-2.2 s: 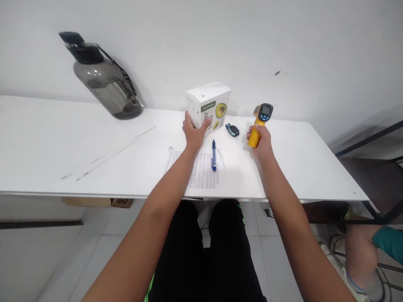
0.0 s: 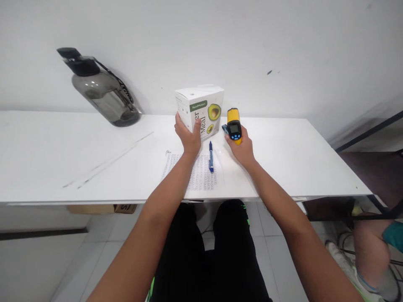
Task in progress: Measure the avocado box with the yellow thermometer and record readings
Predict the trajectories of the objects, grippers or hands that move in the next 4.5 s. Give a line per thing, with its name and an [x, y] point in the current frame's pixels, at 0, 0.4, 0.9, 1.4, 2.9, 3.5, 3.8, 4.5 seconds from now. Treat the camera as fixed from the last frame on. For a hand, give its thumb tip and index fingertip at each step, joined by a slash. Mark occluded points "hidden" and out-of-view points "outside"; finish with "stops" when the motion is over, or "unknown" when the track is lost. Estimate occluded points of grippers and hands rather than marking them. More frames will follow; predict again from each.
yellow infrared thermometer: [234, 126] [233, 126] [232, 126] [232, 126] [246, 129] [243, 134] stops
blue pen: [211, 157] [211, 157] [211, 157] [211, 157] [211, 157] [211, 157] [218, 161] [242, 177]
right hand: [224, 135]/[233, 125] [224, 136]/[233, 125] [223, 137]/[232, 125] [224, 137]/[232, 125] [240, 138]/[249, 130] [222, 154]/[208, 153] [222, 156]/[213, 158] [219, 170]/[220, 174]

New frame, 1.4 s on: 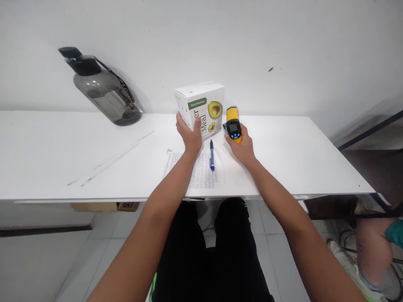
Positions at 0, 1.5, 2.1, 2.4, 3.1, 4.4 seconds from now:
yellow infrared thermometer: [233, 124] [247, 127] [244, 132] stops
blue pen: [212, 155] [212, 155] [212, 155] [219, 159] [244, 175] [239, 174]
left hand: [198, 116]/[179, 108] [202, 118]/[180, 111] [204, 117]/[181, 111] [205, 118]/[182, 111] [205, 117]/[183, 111] [207, 119]/[184, 111]
right hand: [225, 135]/[233, 123] [241, 136]/[250, 128] [223, 152]/[209, 151] [223, 154]/[214, 156] [220, 168]/[221, 172] [214, 176]/[224, 185]

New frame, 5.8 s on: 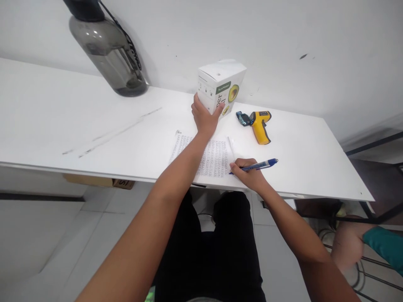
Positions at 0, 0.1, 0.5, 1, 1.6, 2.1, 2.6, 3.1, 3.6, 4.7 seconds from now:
white avocado box: [221, 88] [220, 88] [221, 88] [221, 90] [218, 92] [219, 91] [226, 95] [229, 96] [230, 94] [210, 91]
yellow infrared thermometer: [260, 124] [260, 124] [260, 124] [260, 124] [262, 118] [264, 119] [252, 116] [254, 115] stops
blue pen: [255, 166] [255, 166] [256, 166] [229, 143] [222, 146] stops
left hand: [224, 103]/[199, 90] [224, 103]/[198, 90] [224, 104]/[198, 91] [222, 103]/[197, 92] [221, 104]/[198, 93] [216, 97]/[195, 89] [219, 96]/[200, 86] [222, 101]/[199, 85] [222, 101]/[200, 83] [209, 96]/[185, 91]
right hand: [227, 163]/[240, 175] [228, 163]/[241, 174] [228, 159]/[233, 170] [230, 135]/[220, 130] [254, 121]/[258, 117] [255, 130]/[260, 127] [238, 127]/[243, 123] [242, 126]/[245, 124] [243, 127]/[245, 124] [243, 123]/[249, 121]

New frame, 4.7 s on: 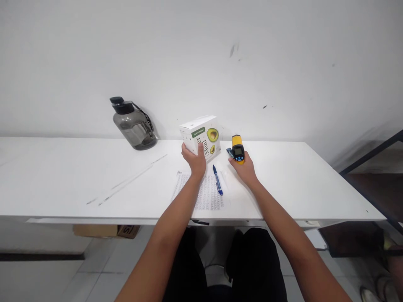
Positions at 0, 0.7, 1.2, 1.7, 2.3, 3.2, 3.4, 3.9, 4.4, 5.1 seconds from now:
white avocado box: [201, 138] [210, 139] [212, 139] [211, 138] [212, 138] [214, 137] stops
yellow infrared thermometer: [237, 149] [235, 149] [234, 147] [249, 151] [250, 158] stops
blue pen: [217, 180] [217, 180] [217, 180] [217, 180] [217, 183] [239, 201] [242, 197] stops
left hand: [201, 142]/[184, 141] [212, 147]/[194, 141] [214, 148]/[196, 141] [213, 147]/[198, 141] stops
right hand: [230, 158]/[236, 155] [228, 159]/[234, 154] [230, 158]/[237, 146] [248, 159]/[254, 153] [210, 178]/[209, 165] [220, 195]/[216, 194] [222, 191]/[222, 204] [217, 199]/[232, 208] stops

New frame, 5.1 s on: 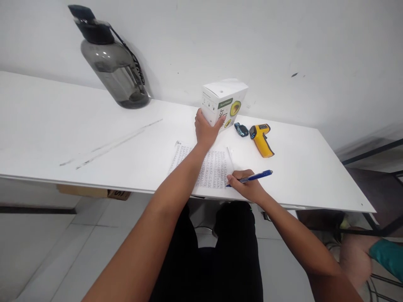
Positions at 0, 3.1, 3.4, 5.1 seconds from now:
white avocado box: [225, 104] [220, 107] [217, 111] [205, 106]
yellow infrared thermometer: [261, 138] [260, 133] [267, 127] [255, 125]
blue pen: [251, 178] [206, 157] stops
left hand: [224, 116]/[202, 105] [220, 116]/[202, 108] [208, 105]/[197, 105] [203, 107]/[183, 105]
right hand: [224, 175]/[237, 187] [249, 140]/[260, 137] [256, 123]/[256, 131] [239, 131]/[243, 127]

